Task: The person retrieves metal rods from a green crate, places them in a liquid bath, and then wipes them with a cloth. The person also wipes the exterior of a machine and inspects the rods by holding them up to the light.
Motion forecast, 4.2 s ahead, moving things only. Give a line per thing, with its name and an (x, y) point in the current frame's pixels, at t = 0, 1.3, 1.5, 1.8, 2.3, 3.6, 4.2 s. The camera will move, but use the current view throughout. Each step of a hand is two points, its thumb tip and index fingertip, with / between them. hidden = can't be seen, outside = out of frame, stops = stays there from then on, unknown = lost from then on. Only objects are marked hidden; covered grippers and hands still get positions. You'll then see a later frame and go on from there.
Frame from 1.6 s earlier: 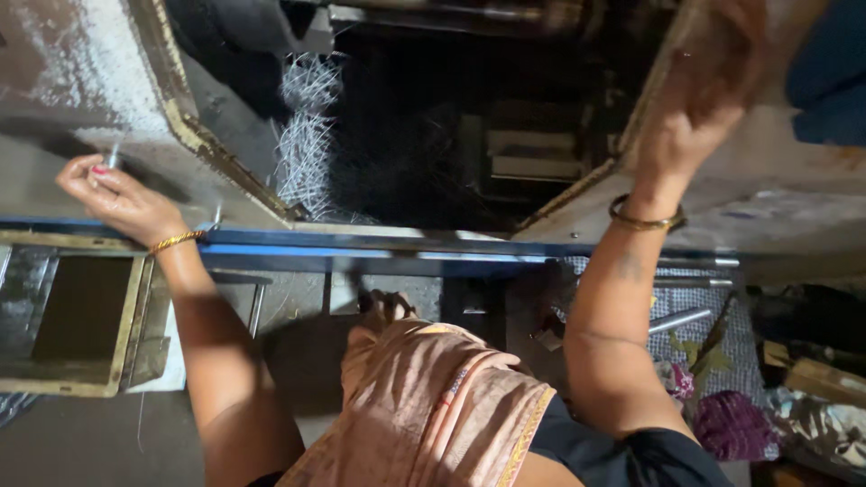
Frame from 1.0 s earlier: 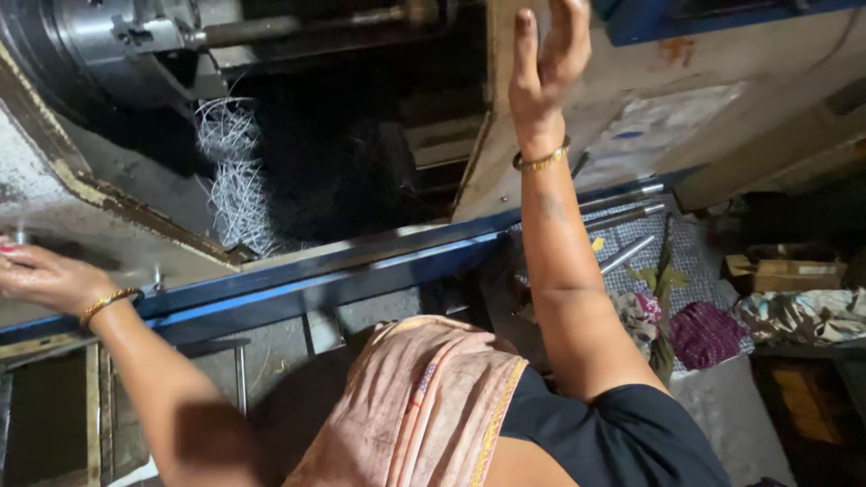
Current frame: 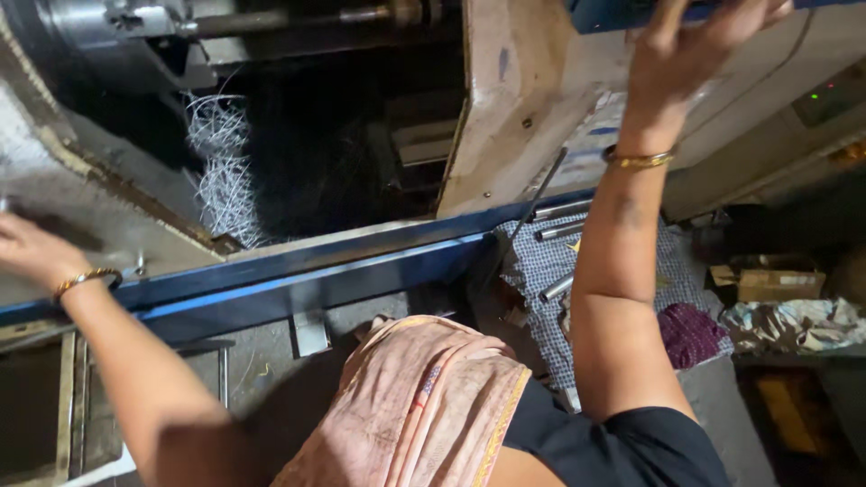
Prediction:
sliding machine door with windows: hidden (163, 141) (209, 137) (258, 132) (249, 128) (322, 199) (322, 199)
beige and pink floral rag: (619, 309) (619, 309) (619, 309) (619, 309) (619, 309) (607, 324) (659, 292)

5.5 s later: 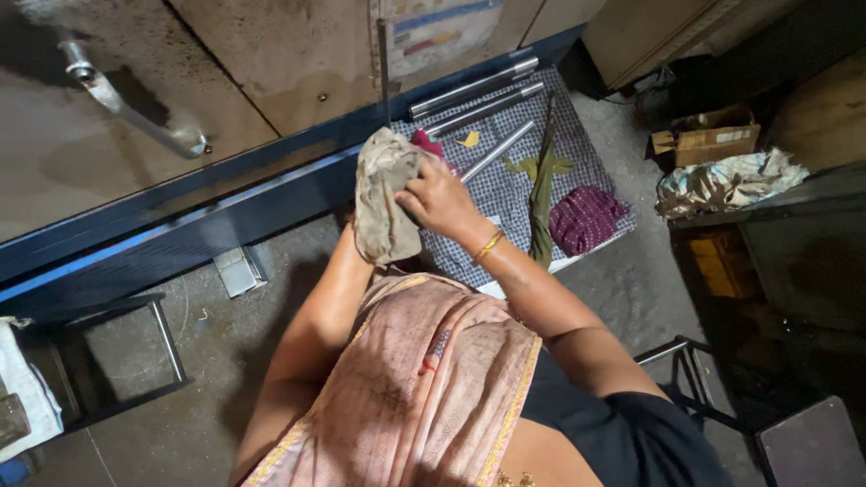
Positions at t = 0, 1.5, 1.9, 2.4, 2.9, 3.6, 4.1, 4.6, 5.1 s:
beige and pink floral rag: (392, 192) (420, 213) (371, 184) (365, 211) (320, 252) (226, 340) (98, 405) outside outside
shiny steel tube: (497, 152) (497, 152) (486, 162) (489, 162) (486, 178) (232, 306) (226, 366) (232, 327) (195, 384)
left hand: (423, 162)/(416, 131) (407, 159)/(424, 149) (363, 168)/(376, 155) (360, 191)/(369, 178) (336, 218)/(340, 205) (225, 258)/(213, 247) (72, 281)/(60, 283) (117, 328)/(137, 297) (103, 387)/(119, 378)
right hand: (399, 199)/(408, 190) (400, 172)/(389, 146) (435, 178)/(457, 165) (433, 186)/(465, 179) (471, 223)/(477, 217) (322, 344)/(313, 307) (319, 395)/(309, 365) (338, 395)/(326, 351) (341, 344)/(322, 327)

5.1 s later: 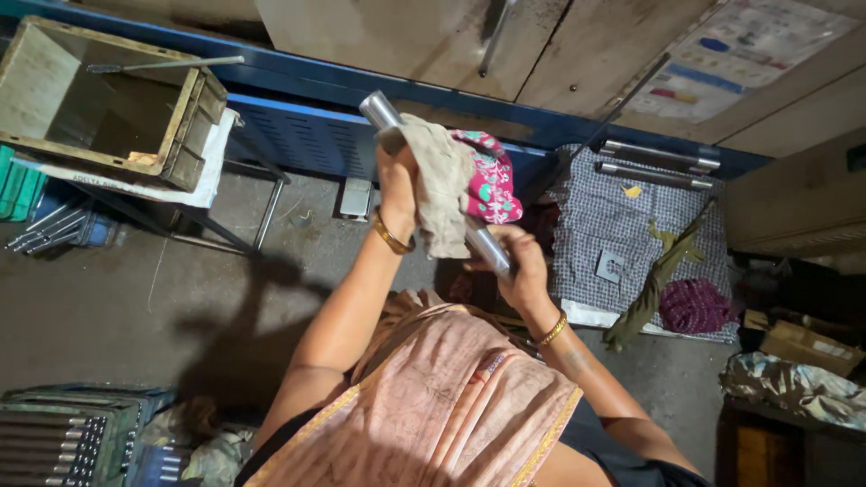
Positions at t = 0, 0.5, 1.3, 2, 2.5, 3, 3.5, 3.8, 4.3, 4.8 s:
beige and pink floral rag: (453, 180) (519, 238) (505, 246) (478, 218) (497, 285) (447, 206) (507, 250) (521, 263) (562, 230) (580, 183)
shiny steel tube: (440, 187) (428, 137) (430, 173) (426, 199) (434, 219) (441, 197) (421, 194) (427, 193) (491, 134) (583, 122)
left hand: (421, 139)/(427, 143) (505, 196)/(503, 194) (416, 228)/(447, 167) (363, 153)/(369, 169) (374, 178)/(367, 189) (373, 129)/(374, 159) (351, 127)/(351, 158) (330, 124)/(331, 149) (441, 34)/(447, 75) (574, 76)/(560, 90)
right hand: (516, 240)/(495, 228) (596, 232)/(541, 171) (493, 275)/(502, 214) (481, 228)/(484, 193) (492, 295)/(464, 241) (458, 220)/(454, 185) (512, 259)/(504, 237) (527, 266)/(517, 242) (549, 246)/(558, 215) (566, 202)/(578, 167)

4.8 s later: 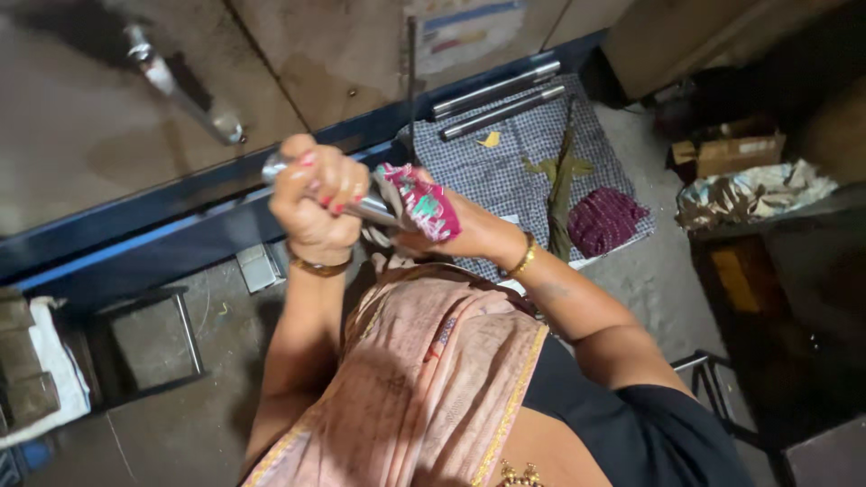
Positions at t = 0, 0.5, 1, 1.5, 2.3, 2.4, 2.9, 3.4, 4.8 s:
beige and pink floral rag: (413, 210) (475, 198) (463, 235) (527, 164) (462, 188) stops
shiny steel tube: (345, 199) (355, 138) (345, 149) (290, 156) (309, 176) (317, 175) (306, 183) (228, 229) (209, 426)
olive cloth-wrapped cleaning stick: (562, 183) (562, 183) (562, 183) (562, 183) (562, 187) (562, 185) (548, 177) (498, 216) outside
left hand: (302, 160)/(302, 177) (409, 129)/(401, 137) (399, 140)/(396, 157) (290, 129)/(304, 149) (308, 149)/(320, 171) (316, 147)/(325, 169) (285, 150)/(295, 174) (192, 201)/(210, 222) (211, 394)/(229, 415)
right hand: (405, 246)/(397, 201) (455, 225)/(454, 179) (461, 216)/(451, 216) (531, 150)/(526, 137) (555, 191)/(572, 185) (558, 190)/(571, 185) (548, 191)/(544, 184) (514, 208)/(490, 194) (364, 363)/(325, 352)

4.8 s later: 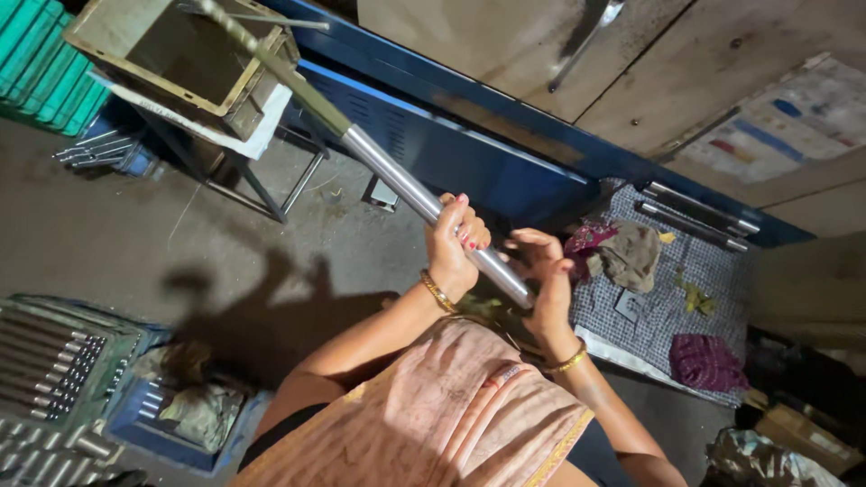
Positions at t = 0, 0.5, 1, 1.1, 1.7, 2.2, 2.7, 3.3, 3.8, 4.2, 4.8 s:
shiny steel tube: (440, 216) (509, 207) (529, 270) (520, 266) (473, 138) (464, 139) (445, 174) (425, 181) (446, 192) (437, 209) (379, 243)
olive cloth-wrapped cleaning stick: (318, 106) (608, 125) (629, 262) (638, 270) (665, 344) (664, 311) stops
left hand: (466, 199)/(455, 222) (511, 232)/(497, 234) (524, 272)/(523, 270) (526, 267)/(524, 265) (493, 149)/(477, 153) (459, 105)/(454, 126) (435, 146)/(437, 163) (409, 163)/(408, 180) (409, 181)/(418, 189) (430, 187)/(437, 195) (378, 208)/(394, 212)
right hand: (569, 267)/(524, 246) (599, 203)/(574, 176) (642, 253)/(633, 252) (679, 269)/(671, 266) (767, 368)/(754, 360) (723, 277)/(716, 277) (551, 210)/(553, 179) (515, 216)/(516, 196) (507, 199)/(514, 176) (450, 209)/(458, 179) (371, 258)/(375, 221)

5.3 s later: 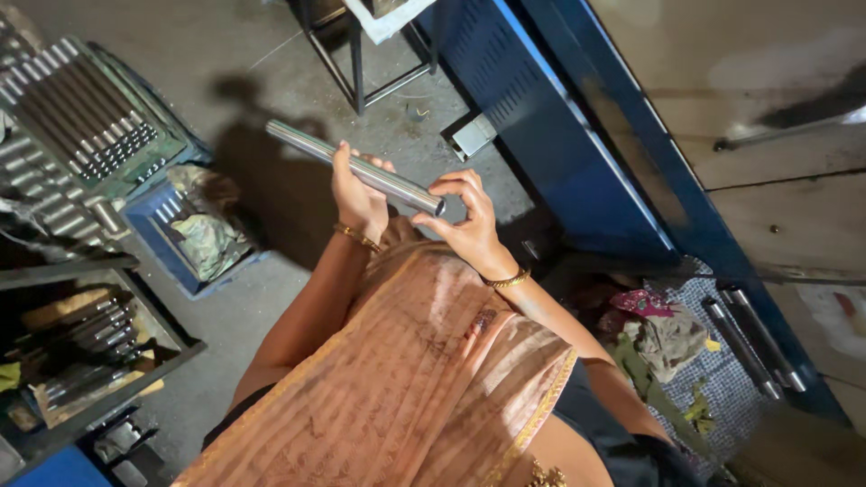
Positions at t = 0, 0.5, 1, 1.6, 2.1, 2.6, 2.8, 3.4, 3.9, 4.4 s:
shiny steel tube: (356, 168) (309, 160) (398, 180) (406, 203) (401, 198) (372, 173) (363, 166) (368, 161) (362, 106) outside
left hand: (342, 145)/(356, 157) (320, 146)/(320, 149) (388, 180)/(389, 174) (433, 202)/(424, 194) (426, 193)/(414, 184) (397, 172)/(379, 161) (371, 154)/(366, 155) (363, 158)/(366, 153) (403, 147)/(388, 121) (387, 3)/outside
right hand: (413, 221)/(435, 192) (398, 210)/(415, 179) (432, 191)/(453, 135) (404, 226)/(406, 193) (400, 219)/(401, 187) (394, 215)/(390, 196) (401, 207)/(398, 187) (419, 181)/(421, 159) (412, 161)/(423, 115) (412, 57)/(416, 47)

